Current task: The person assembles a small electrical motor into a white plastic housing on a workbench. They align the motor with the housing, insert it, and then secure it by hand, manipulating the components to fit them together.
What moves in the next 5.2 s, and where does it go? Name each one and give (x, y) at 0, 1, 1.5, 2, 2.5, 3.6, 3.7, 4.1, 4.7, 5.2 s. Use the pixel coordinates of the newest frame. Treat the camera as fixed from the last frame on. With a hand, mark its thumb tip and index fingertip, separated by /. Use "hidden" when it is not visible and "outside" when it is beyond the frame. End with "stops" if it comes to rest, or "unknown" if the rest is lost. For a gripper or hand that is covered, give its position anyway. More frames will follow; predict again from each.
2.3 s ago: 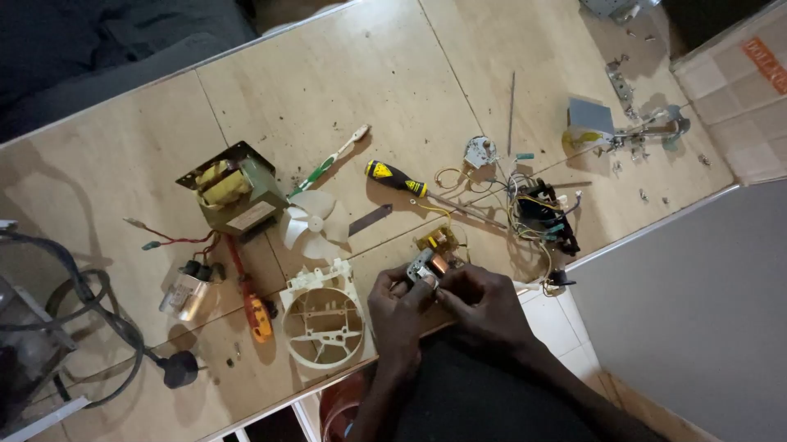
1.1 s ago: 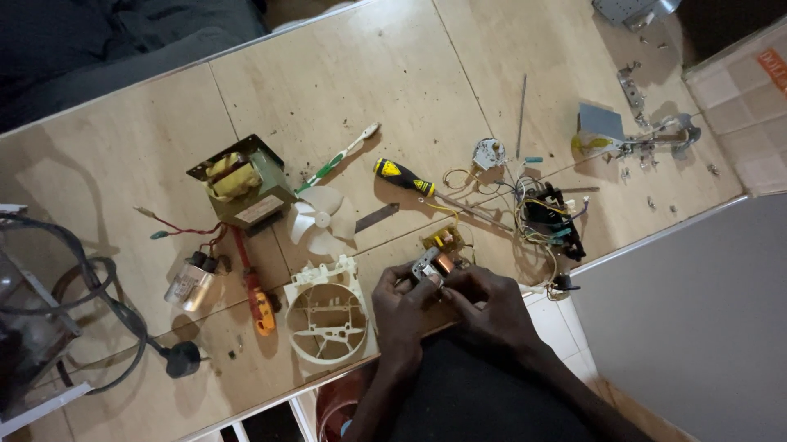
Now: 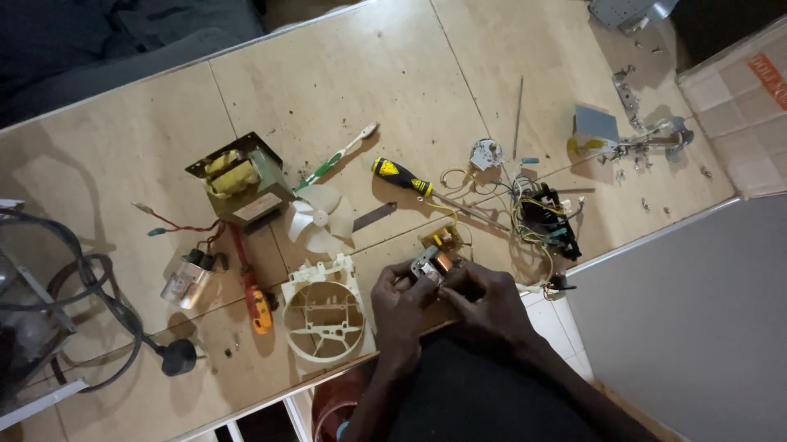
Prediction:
small electric motor with copper coil: (432, 265) (431, 265) (431, 266) (432, 268) (433, 268) (428, 272) (431, 269) (438, 267) (452, 259) (451, 259)
white plastic fan housing: (323, 314) (323, 314) (323, 314) (323, 314) (323, 314) (323, 314) (323, 314) (320, 303) (349, 309) (374, 288)
left hand: (434, 271)/(419, 261) (431, 272)/(417, 263) (432, 274)/(419, 266) (440, 279)/(419, 258) (427, 274)/(416, 257) (410, 281)/(400, 264) (419, 294)/(400, 276) (376, 308)/(277, 303) (328, 343)/(327, 299) (356, 311)/(349, 272)
right hand: (437, 292)/(443, 284) (440, 295)/(446, 283) (442, 293)/(448, 290) (462, 283)/(472, 275) (460, 286)/(432, 248) (441, 293)/(417, 253) (444, 289)/(420, 250) (448, 288)/(428, 243) (460, 286)/(446, 227) (450, 292)/(445, 227)

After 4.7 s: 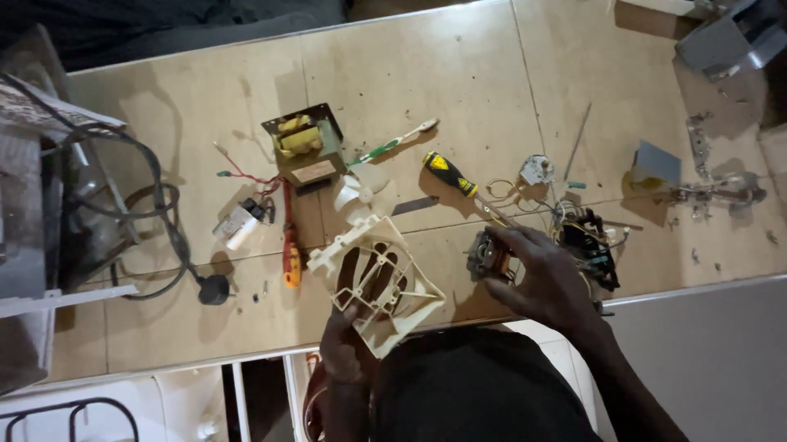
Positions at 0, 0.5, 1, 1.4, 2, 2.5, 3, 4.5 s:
small electric motor with copper coil: (489, 257) (488, 255) (487, 260) (479, 270) (426, 259) (408, 262) (410, 260) (400, 252)
white plastic fan housing: (378, 285) (406, 270) (408, 276) (412, 262) (401, 260) (394, 263) (393, 262) (393, 251)
left hand: (354, 307)/(361, 269) (387, 283)/(388, 247) (384, 268)/(394, 248) (394, 239)/(400, 225) (377, 249)/(363, 221) (363, 261)/(361, 224) (358, 261)/(360, 221) (357, 248)/(361, 207)
right hand: (491, 284)/(490, 224) (480, 287)/(490, 223) (486, 286)/(478, 230) (483, 292)/(465, 244) (433, 281)/(409, 242) (422, 283)/(394, 244) (421, 285)/(398, 241) (412, 279)/(389, 227)

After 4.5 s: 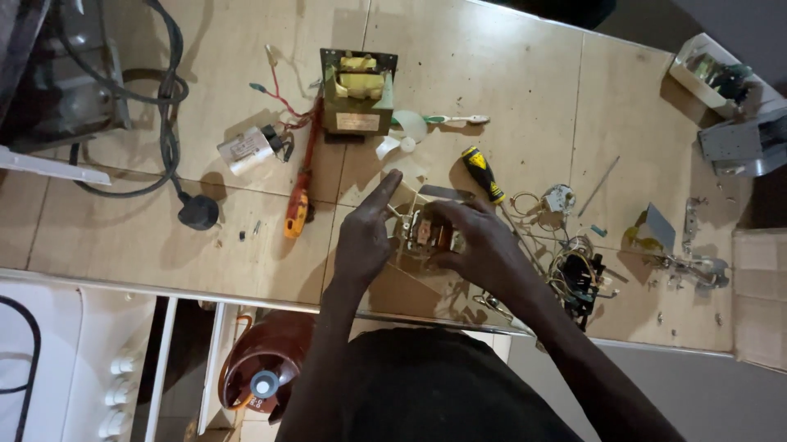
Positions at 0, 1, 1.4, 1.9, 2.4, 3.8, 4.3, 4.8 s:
small electric motor with copper coil: (429, 233) (434, 239) (434, 239) (434, 239) (438, 240) (449, 236) (458, 230) (485, 234)
white plastic fan housing: (416, 231) (428, 240) (433, 247) (441, 245) (436, 243) (458, 239) (485, 236) (485, 236)
small yellow circuit board with wires: hidden (485, 266) (485, 266) (485, 266) (491, 259) (499, 267) (505, 261) (520, 248)
left hand: (380, 216)/(400, 175) (384, 214)/(408, 178) (381, 217)/(408, 178) (419, 251)/(425, 194) (421, 263)/(432, 218) (421, 254)/(448, 211) (454, 247)/(454, 207) (463, 234)/(474, 228)
right hand: (431, 263)/(426, 205) (461, 242)/(450, 202) (490, 265)/(494, 243) (480, 279)/(480, 270) (487, 278)/(489, 273) (500, 281)/(501, 274) (502, 281)/(504, 271) (515, 277)/(520, 244)

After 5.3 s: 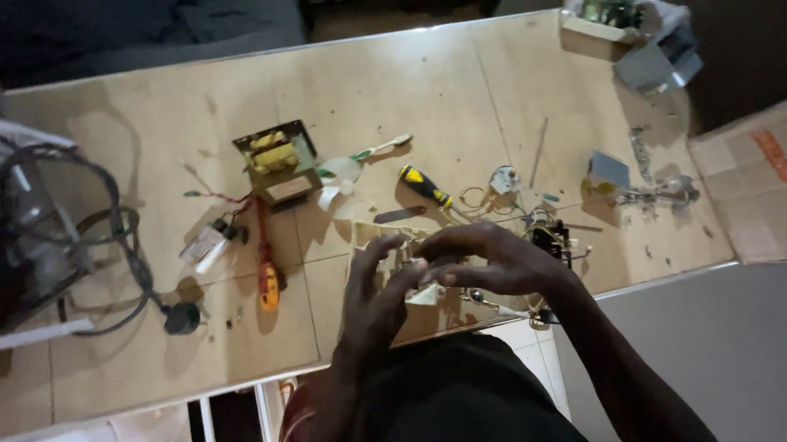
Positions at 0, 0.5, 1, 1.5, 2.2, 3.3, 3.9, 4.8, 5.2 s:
small electric motor with copper coil: (418, 255) (411, 256) (394, 262) (404, 255) (396, 258) (402, 259) (405, 258) (419, 256) (417, 256)
white plastic fan housing: (400, 263) (388, 261) (381, 259) (382, 258) (378, 259) (382, 258) (397, 262) (410, 259) (406, 259)
small yellow circuit board with wires: hidden hidden hidden hidden hidden hidden hidden (452, 208) (446, 187)
left hand: (409, 274)/(428, 262) (376, 283)/(344, 252) (366, 276)/(345, 250) (367, 277)/(348, 250) (368, 275)/(348, 249) (370, 274)/(351, 250) (389, 285)/(338, 250) (432, 276)/(413, 236) (429, 278)/(410, 236)
right hand: (437, 275)/(415, 256) (410, 285)/(416, 243) (408, 286)/(416, 261) (421, 276)/(396, 224) (419, 285)/(400, 237) (416, 286)/(403, 247) (470, 241)/(463, 201) (456, 215)/(457, 207) (459, 196)/(454, 189)

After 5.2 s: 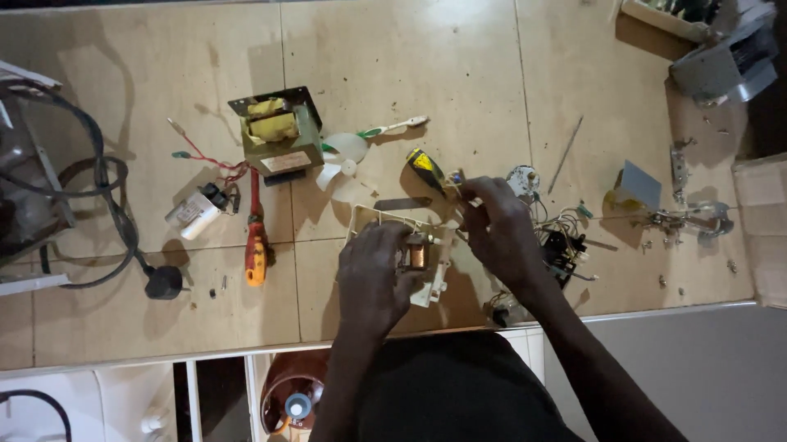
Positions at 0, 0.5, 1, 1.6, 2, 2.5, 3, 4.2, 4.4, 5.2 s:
small electric motor with copper coil: (413, 254) (407, 252) (407, 253) (398, 258) (402, 257) (455, 232) (459, 242) (460, 245) (463, 237) (486, 247)
white plastic fan housing: (401, 255) (403, 254) (400, 253) (372, 250) (374, 258) (360, 260) stops
small yellow circuit board with wires: (455, 187) (448, 201) (456, 200) (460, 207) stops
left hand: (422, 279)/(409, 233) (425, 278)/(394, 219) (363, 301)/(331, 295) (381, 294)/(364, 286) (382, 285)/(365, 287) (353, 296)/(337, 294) (443, 264)/(457, 251) (464, 259)/(435, 231) (465, 245)/(444, 211) (471, 252)/(469, 214)
right hand: (467, 198)/(463, 189) (448, 216)/(458, 208) (452, 217)/(477, 192) (399, 291)/(385, 233) (416, 282)/(390, 228) (458, 267)/(438, 203) (458, 275)/(468, 221) (491, 257)/(476, 224) (488, 260)/(474, 221) (509, 239)/(493, 221)

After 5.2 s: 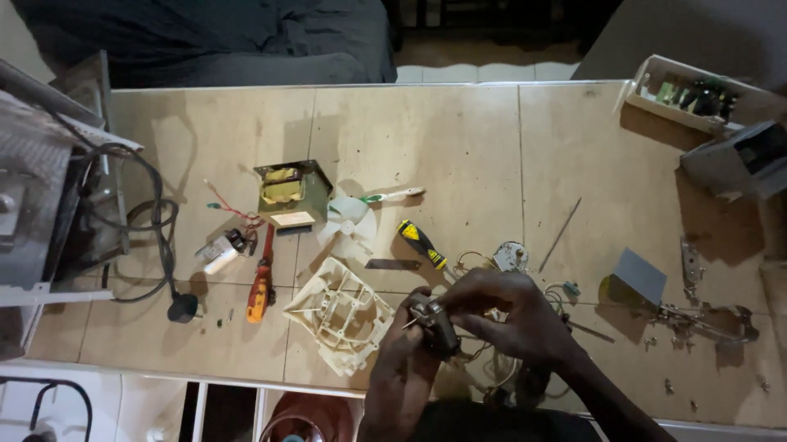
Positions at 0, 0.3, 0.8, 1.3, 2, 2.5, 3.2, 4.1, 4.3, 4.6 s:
small electric motor with copper coil: (434, 324) (432, 331) (432, 327) (427, 324) (429, 330) (436, 316) (424, 309) (434, 318) (440, 322) (436, 313)
left hand: (418, 326)/(430, 289) (425, 333)/(431, 300) (432, 331)/(435, 303) (428, 331)/(426, 290) (414, 303)/(428, 285) (424, 319)/(427, 288) (392, 315)/(413, 303) (400, 315)/(443, 311) (401, 310)/(448, 328) (412, 308)/(440, 310)
right hand: (449, 321)/(437, 301) (451, 331)/(440, 314) (451, 345)/(446, 318) (446, 335)/(438, 312) (461, 303)/(453, 305) (438, 336)/(450, 324) (456, 313)/(457, 304) (462, 318)/(460, 310) (463, 324)/(466, 315) (470, 311)/(461, 309)

